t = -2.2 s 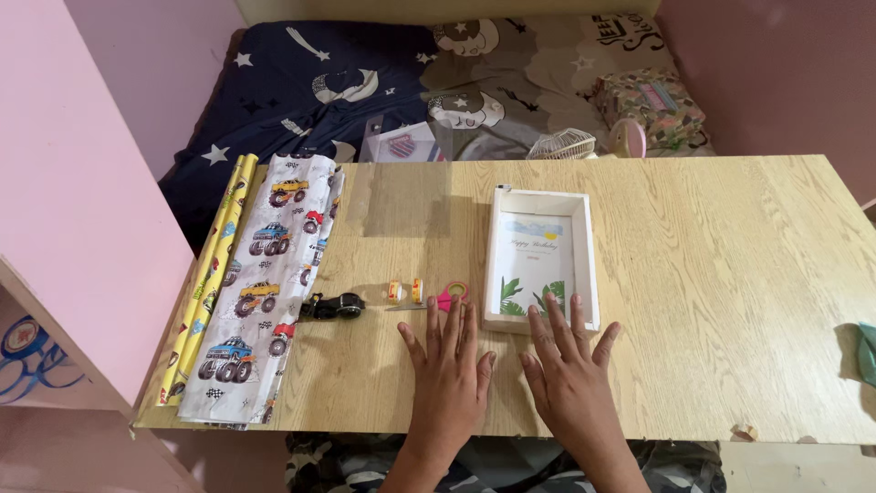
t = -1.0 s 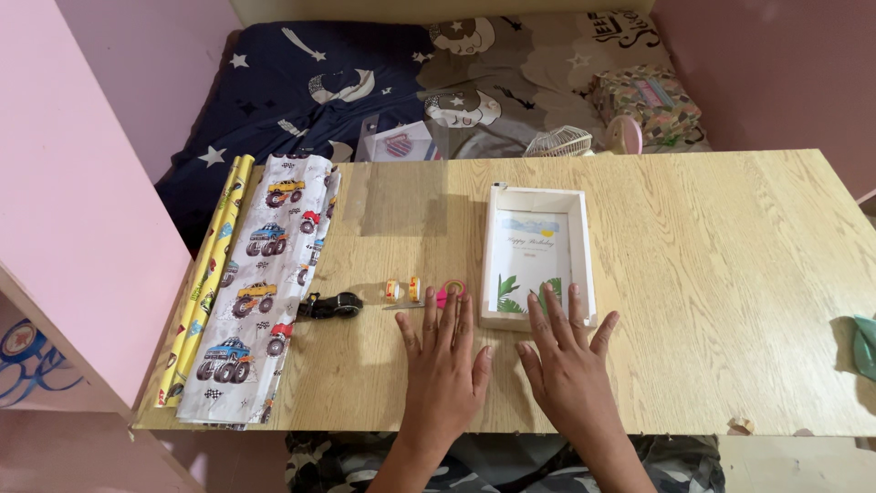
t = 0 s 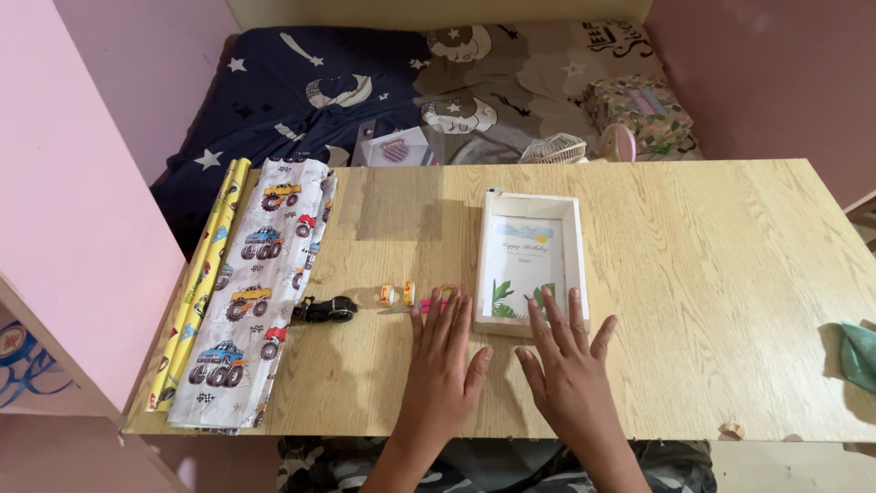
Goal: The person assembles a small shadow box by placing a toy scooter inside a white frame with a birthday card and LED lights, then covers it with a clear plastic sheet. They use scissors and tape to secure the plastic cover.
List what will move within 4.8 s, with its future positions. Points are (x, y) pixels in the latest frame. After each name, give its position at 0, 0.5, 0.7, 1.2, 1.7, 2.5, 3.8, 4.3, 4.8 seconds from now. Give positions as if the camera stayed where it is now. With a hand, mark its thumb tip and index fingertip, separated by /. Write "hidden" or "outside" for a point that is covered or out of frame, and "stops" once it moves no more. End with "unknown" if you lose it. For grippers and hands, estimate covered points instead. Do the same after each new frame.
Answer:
white shadow box frame with birthday card and LED lights: (530, 263) (530, 263) (530, 263) (525, 261) (532, 234) (539, 232) (518, 310) (520, 309) (518, 318)
left hand: (488, 346)/(464, 297) (489, 306)/(463, 262) (482, 266)/(460, 236) (484, 263)/(471, 239) (486, 261)/(471, 221) (489, 268)/(475, 227) (466, 277)/(454, 216) (467, 275)/(451, 220) (443, 235)/(445, 235)
right hand: (520, 352)/(535, 302) (575, 302)/(601, 258) (589, 268)/(594, 248) (570, 259)/(572, 253) (588, 256)/(587, 224) (590, 268)/(599, 236) (583, 319)/(572, 236) (582, 319)/(573, 234) (577, 321)/(559, 244)

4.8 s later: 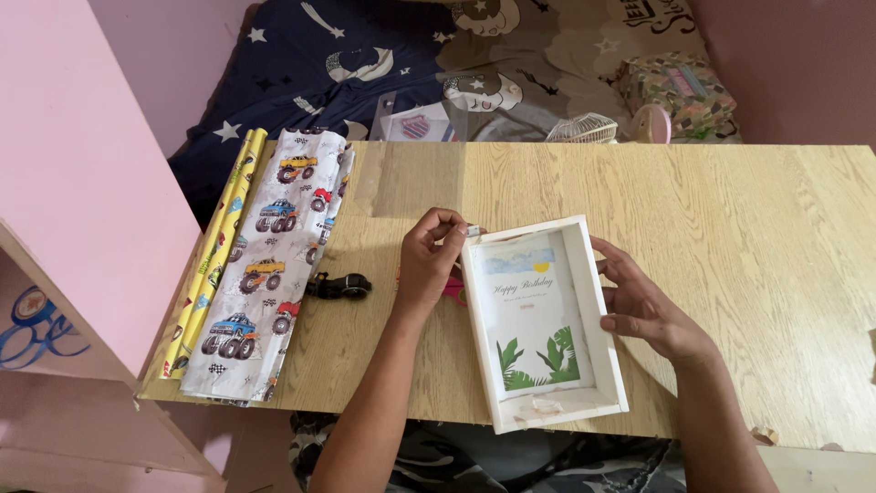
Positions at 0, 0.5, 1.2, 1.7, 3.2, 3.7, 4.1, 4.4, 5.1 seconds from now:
white shadow box frame with birthday card and LED lights: (542, 323) (547, 304) (537, 292) (536, 289) (531, 320) (529, 324) (560, 278) (568, 264) (541, 319)
left hand: (464, 226)/(465, 226) (465, 228)/(464, 202) (478, 244)/(472, 197) (476, 244)/(471, 198) (463, 225)/(465, 231) (463, 226)/(464, 233) (493, 244)/(486, 201) (513, 265)/(500, 203) (464, 224)/(476, 224)
right hand: (602, 326)/(587, 242) (611, 312)/(605, 231) (599, 304)/(600, 231) (598, 302)/(599, 230) (591, 324)/(581, 251) (592, 329)/(581, 255) (624, 290)/(622, 237) (626, 279)/(630, 236) (598, 319)/(587, 239)

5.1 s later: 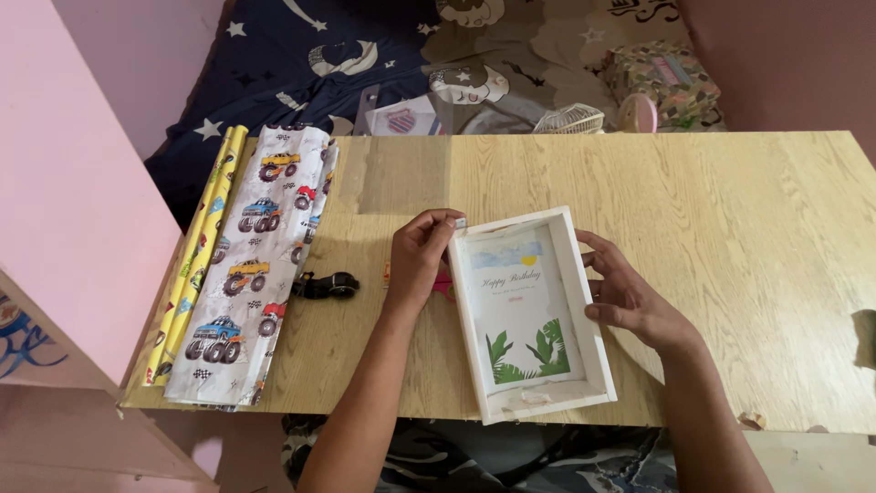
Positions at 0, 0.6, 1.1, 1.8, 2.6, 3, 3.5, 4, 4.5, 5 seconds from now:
white shadow box frame with birthday card and LED lights: (530, 315) (528, 311) (547, 262) (561, 247) stops
pink-handled scissors: (442, 282) (442, 282) (442, 282) (442, 282) (442, 282) (442, 282) (406, 292) (418, 324) (422, 334) (430, 342)
left hand: (449, 222)/(461, 221) (451, 216)/(462, 209) (486, 255)/(476, 204) (512, 286)/(498, 226) (511, 278)/(497, 226) (488, 273)/(486, 236) (386, 317)/(381, 296) (385, 331)/(380, 315) (376, 350)/(367, 341) (378, 351)/(373, 347)
right hand: (586, 314)/(573, 232) (587, 311)/(576, 233) (608, 274)/(613, 222) (617, 249)/(612, 230) (616, 250)/(610, 233) (639, 237)/(639, 213) (433, 305)/(431, 270) (438, 336)/(435, 313) (432, 355)/(425, 315) (428, 375)/(425, 334)

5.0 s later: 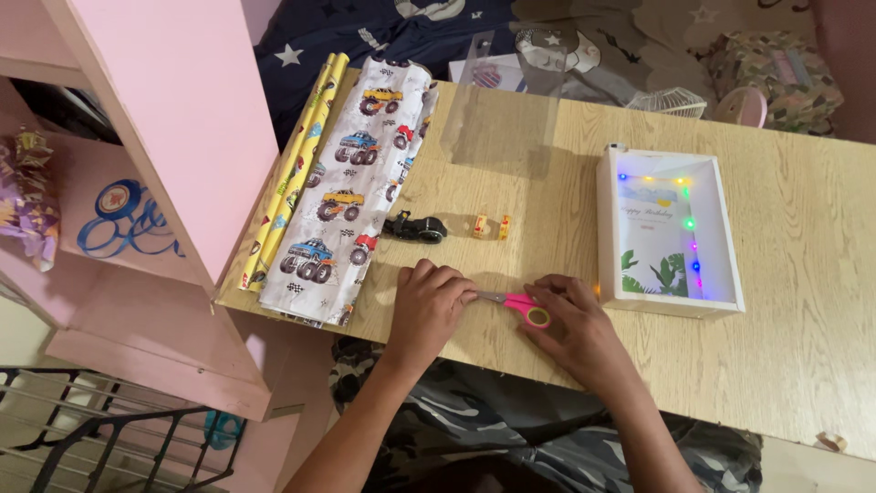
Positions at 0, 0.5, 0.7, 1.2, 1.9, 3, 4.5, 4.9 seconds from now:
black toy scooter: (415, 227) (415, 227) (415, 227) (426, 225) (451, 242) (575, 295) (505, 259) (507, 269)
left hand: (476, 297)/(472, 292) (465, 303)/(465, 285) (448, 300)/(443, 286) (395, 241)/(404, 196) (432, 247)/(436, 220) (548, 311)/(562, 256) (477, 268)/(487, 241) (457, 270)/(465, 245)
right hand: (524, 329)/(527, 289) (515, 323)/(520, 284) (500, 303)/(502, 276) (437, 239)/(438, 210) (475, 243)/(475, 225) (618, 288)/(599, 280) (536, 261)/(534, 249) (539, 265)/(543, 237)

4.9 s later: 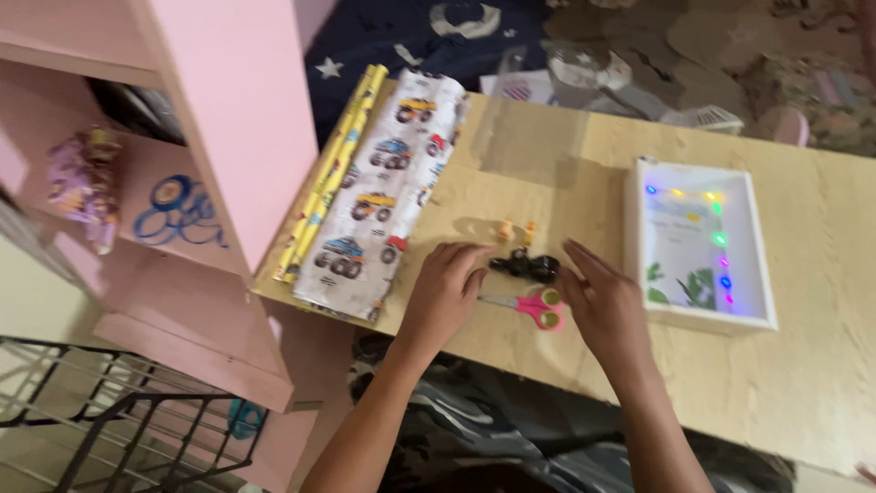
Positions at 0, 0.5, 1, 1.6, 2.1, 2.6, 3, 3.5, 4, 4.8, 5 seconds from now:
folded white monster truck wrapping paper: (381, 193) (391, 206) (404, 208) (403, 159) (403, 226) (410, 210) (408, 196) (415, 192) stops
clear plastic sheet: (534, 119) (534, 119) (534, 119) (534, 119) (534, 119) (534, 119) (534, 119) (534, 119) (554, 119) (595, 103) (603, 138)
left hand: (481, 274)/(489, 250) (351, 253)/(336, 233) (376, 233)/(351, 238) (354, 224)/(341, 209) (359, 244)/(358, 227) (374, 239)/(371, 214) (370, 229)/(375, 205) (473, 197)/(464, 158) (502, 159)/(491, 112) (500, 186)/(493, 132) (496, 232)/(487, 182)
right hand: (562, 272)/(567, 244) (424, 262)/(425, 241) (402, 231)/(433, 204) (409, 234)/(425, 202) (424, 245)/(445, 211) (427, 251)/(432, 219) (425, 254)/(426, 224) (570, 199)/(571, 173) (578, 193)/(609, 137) (628, 220)/(669, 153) (648, 260)/(689, 198)

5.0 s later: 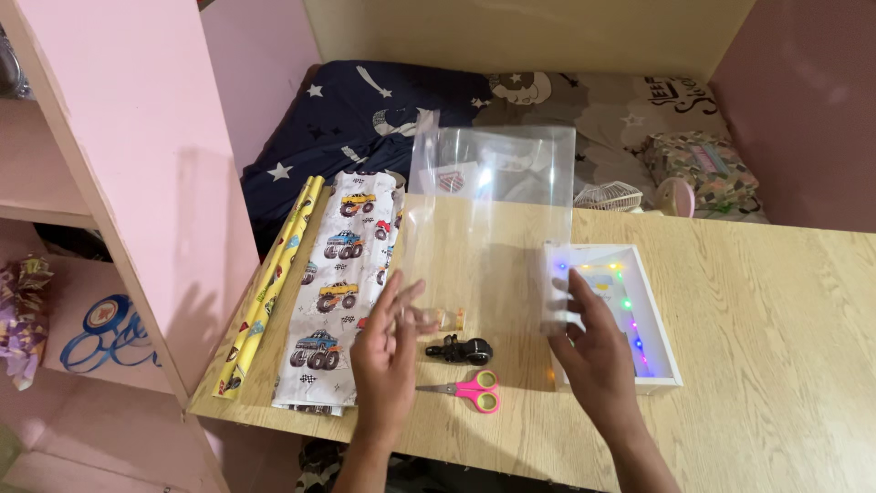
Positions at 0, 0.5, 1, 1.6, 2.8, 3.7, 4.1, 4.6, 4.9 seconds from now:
black toy scooter: (458, 351) (458, 351) (458, 351) (458, 351) (458, 351) (467, 341) (472, 346) (545, 327) (607, 300)
clear plastic sheet: (487, 230) (495, 267) (498, 289) (477, 234) (457, 226) stops
left hand: (410, 318)/(397, 273) (409, 361)/(398, 319) (448, 370)/(458, 339) (421, 278)/(427, 234) (414, 284)/(413, 238) (451, 354)/(447, 324) (457, 351)/(452, 330) (535, 331)/(524, 298) (600, 302)/(587, 289)
right hand: (550, 328)/(573, 270) (588, 362)/(606, 316) (578, 352)/(574, 322) (529, 273)/(522, 236) (503, 288)/(501, 256) (489, 354)/(493, 328) (496, 361)/(499, 335) (582, 342)/(591, 314) (633, 329)/(647, 288)

